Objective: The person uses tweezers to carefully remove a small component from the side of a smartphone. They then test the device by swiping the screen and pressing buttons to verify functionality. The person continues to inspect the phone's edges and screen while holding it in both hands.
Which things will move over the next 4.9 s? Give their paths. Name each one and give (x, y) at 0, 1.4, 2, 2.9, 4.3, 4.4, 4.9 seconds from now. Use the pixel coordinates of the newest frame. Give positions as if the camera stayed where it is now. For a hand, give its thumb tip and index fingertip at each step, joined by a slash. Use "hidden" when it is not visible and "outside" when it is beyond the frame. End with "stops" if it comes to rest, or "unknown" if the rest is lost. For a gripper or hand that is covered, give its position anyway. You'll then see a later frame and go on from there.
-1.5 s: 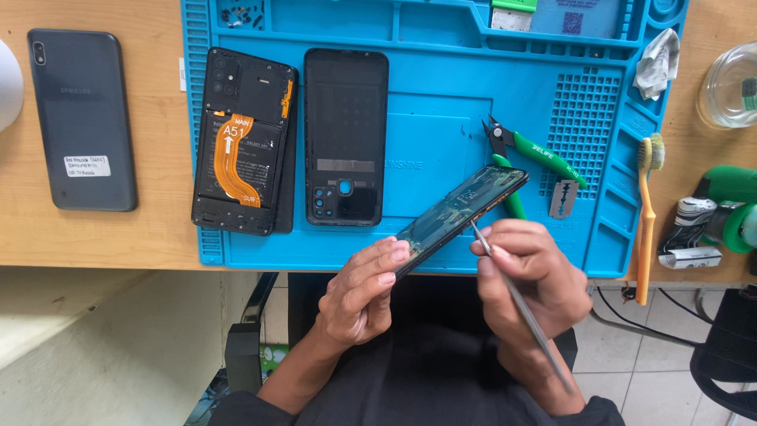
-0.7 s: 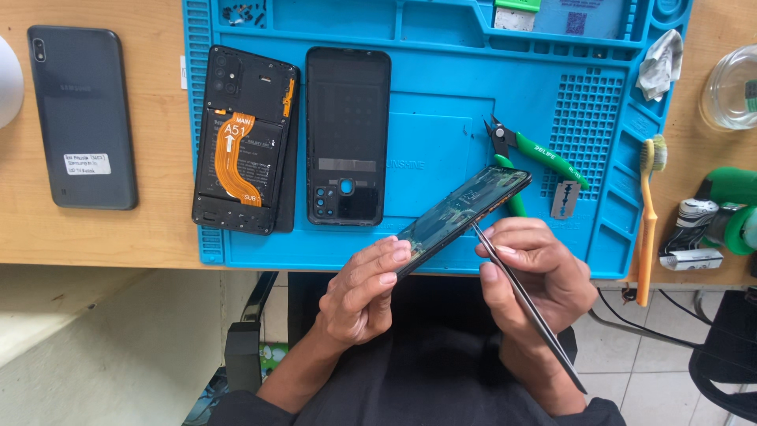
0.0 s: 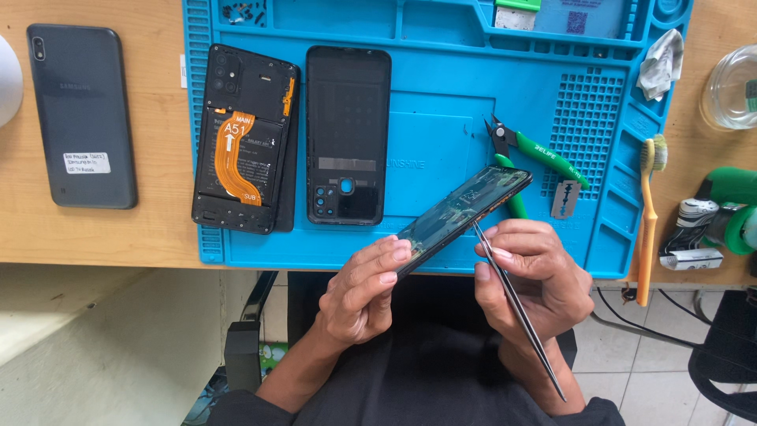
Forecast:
metal tweezers: (519, 310) (532, 310) (564, 268) (558, 307) (639, 237) (638, 236) (639, 231)
right hand: (473, 256)/(492, 259) (481, 248)/(490, 257) (502, 242)/(509, 243) (505, 245)/(515, 251) (603, 187)/(617, 177) (603, 188)/(616, 177) (605, 178)/(613, 174)

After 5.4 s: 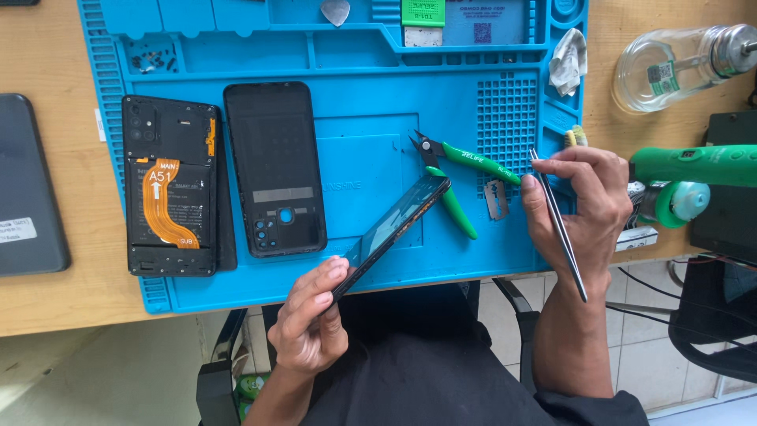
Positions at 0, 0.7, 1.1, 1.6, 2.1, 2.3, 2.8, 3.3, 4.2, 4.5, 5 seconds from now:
black touchscreen smartphone: (389, 235) (389, 236) (388, 236) (387, 235) (386, 236) (387, 238) (384, 256) (415, 216) (481, 256) (470, 257) (462, 265)
metal tweezers: (558, 225) (551, 236) (552, 240) (558, 236) (554, 250) (529, 219) stops
black phone back cover: (276, 169) (276, 169) (276, 169) (276, 169) (276, 169) (276, 169) (276, 169) (276, 169) (338, 225) (336, 236) (342, 230)
left hand: (336, 307)/(330, 297) (335, 306)/(329, 295) (335, 308)/(328, 297) (334, 307)/(328, 296) (331, 310)/(329, 295) (335, 310)/(331, 297) (348, 335)/(340, 314) (433, 353)/(425, 336) (320, 294)/(269, 240) (284, 254)/(259, 223) (292, 234)/(294, 215)
right hand: (527, 175)/(538, 165) (511, 217)/(532, 173) (523, 218)/(533, 175) (541, 236)/(539, 179) (543, 206)/(543, 205) (543, 175)/(524, 169) (438, 357)/(436, 232) (419, 278)/(433, 200) (497, 279)/(497, 243) (488, 276)/(490, 241) (478, 284)/(480, 249)

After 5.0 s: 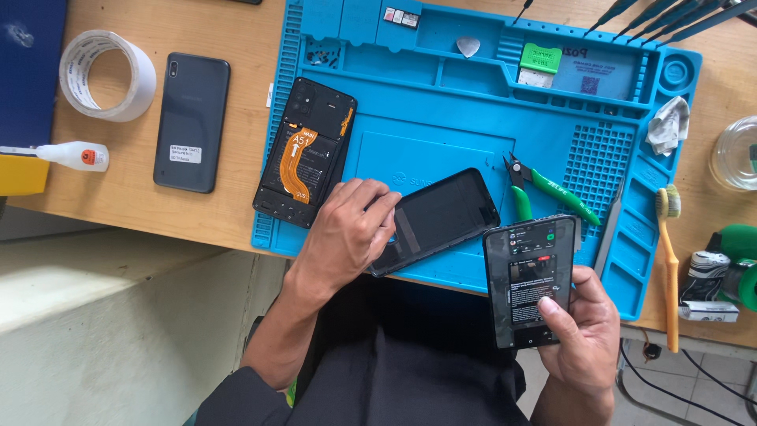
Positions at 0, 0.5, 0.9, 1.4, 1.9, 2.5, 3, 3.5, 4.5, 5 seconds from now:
black touchscreen smartphone: (530, 282) (514, 281) (519, 253) (525, 243) (533, 248) (533, 258) (512, 252) (451, 252) (429, 235) (426, 227)
black phone back cover: (428, 221) (429, 223) (431, 222) (433, 222) (436, 223) (438, 222) (437, 221) (426, 226) (417, 202) (425, 232)
left hand: (390, 211)/(398, 195) (395, 208)/(402, 199) (399, 205)/(407, 193) (398, 208)/(413, 189) (400, 206)/(416, 195) (399, 206)/(416, 194) (395, 209)/(414, 194) (411, 280)/(382, 182) (423, 285)/(347, 214) (424, 274)/(358, 217)
right hand: (543, 301)/(551, 272) (535, 300)/(539, 273) (526, 314)/(536, 245) (520, 298)/(543, 230) (519, 300)/(548, 236) (549, 270)/(555, 233) (553, 271)/(538, 234) (491, 259)/(465, 218) (458, 278)/(457, 184) (459, 262)/(446, 178)

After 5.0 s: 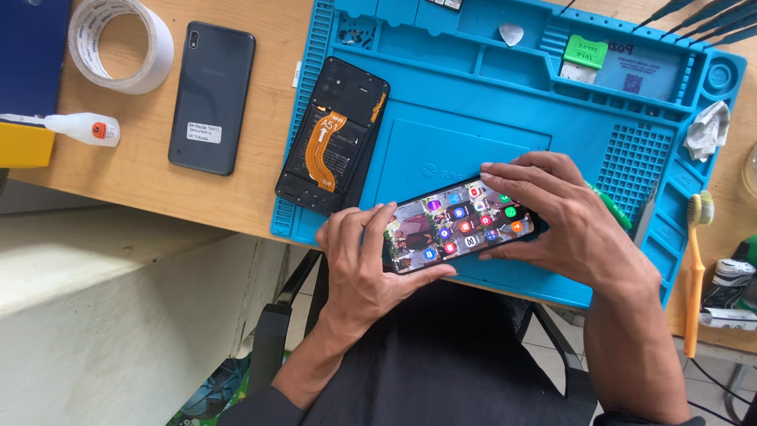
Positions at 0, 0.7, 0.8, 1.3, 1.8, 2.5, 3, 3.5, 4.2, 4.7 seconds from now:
black touchscreen smartphone: (459, 224) (459, 222) (460, 222) (465, 234) (467, 240) (487, 281) (492, 290) (490, 292) (461, 269) (447, 264)
black phone back cover: (457, 228) (459, 225) (460, 226) (465, 236) (467, 240) (490, 273) (494, 279) (490, 285) (462, 259) (447, 264)
left hand: (455, 271)/(389, 209) (456, 268)/(392, 212) (457, 265)/(395, 213) (450, 276)/(403, 214) (452, 288)/(407, 213) (429, 265)/(428, 232) (419, 263)/(434, 243) (418, 285)/(436, 265) (379, 250)/(394, 237) (372, 221)/(387, 218)
right hand: (489, 260)/(483, 173) (489, 256)/(482, 178) (485, 256)/(482, 180) (482, 277)/(501, 188) (532, 220)/(527, 196) (573, 274)/(574, 263) (577, 287)/(580, 273) (585, 308)/(587, 298) (550, 303)/(540, 261) (503, 335)/(521, 256)

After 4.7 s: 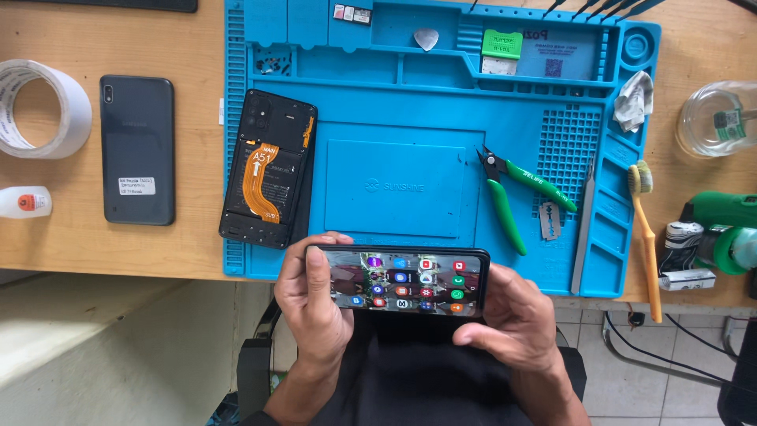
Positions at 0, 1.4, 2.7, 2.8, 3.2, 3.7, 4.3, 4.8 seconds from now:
black touchscreen smartphone: (397, 282) (428, 273) (444, 311) (447, 313) (443, 313) (431, 325) (443, 272) (436, 271)
black phone back cover: (397, 282) (428, 270) (446, 306) (449, 308) (446, 309) (431, 323) (443, 266) (436, 267)
left hand: (313, 253)/(331, 246) (390, 288)/(394, 273) (440, 339)/(442, 298) (430, 345)/(436, 291) (426, 335)/(422, 307) (427, 341)/(430, 323) (411, 284)/(408, 267) (413, 281)/(414, 269)
right hand: (463, 342)/(472, 259) (450, 281)/(458, 257) (463, 300)/(461, 282) (468, 302)/(463, 282) (462, 305)/(454, 286) (412, 324)/(415, 295) (485, 282)/(484, 268) (457, 279)/(459, 270)

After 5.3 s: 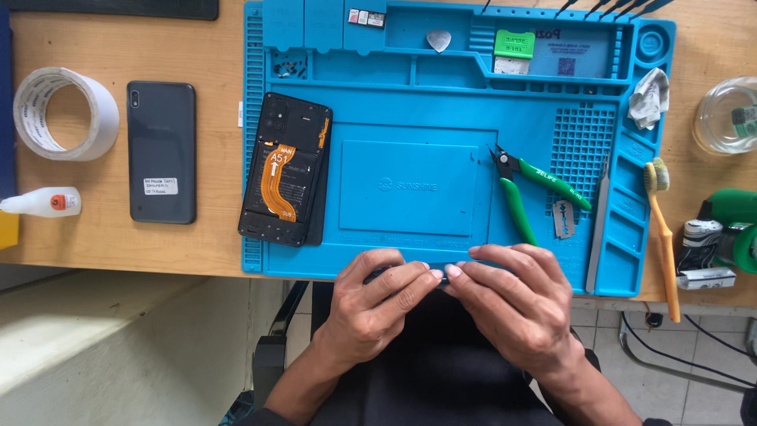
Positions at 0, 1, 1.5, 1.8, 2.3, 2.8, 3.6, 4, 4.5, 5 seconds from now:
black touchscreen smartphone: (442, 276) (487, 290) (499, 301) (486, 273) (466, 276) (472, 274) (461, 268) (462, 269) (446, 270) (460, 276)
black phone back cover: (441, 267) (491, 278) (500, 297) (487, 268) (466, 271) (472, 270) (461, 264) (462, 265) (447, 266) (460, 267)
left hand: (418, 280)/(435, 272) (414, 278)/(419, 264) (455, 299)/(457, 293) (457, 279)/(462, 268) (437, 299)/(430, 257) (442, 287)/(440, 275) (414, 283)/(420, 262) (421, 282)/(425, 267) (423, 280)/(431, 268) (438, 281)/(459, 271)
right hand: (446, 284)/(447, 277) (554, 328)/(556, 298) (544, 323)/(555, 290) (510, 288)/(520, 265) (512, 297)/(521, 280) (502, 295)/(506, 285) (525, 283)/(522, 271) (502, 288)/(508, 277) (460, 285)/(464, 269) (456, 287)/(463, 277)

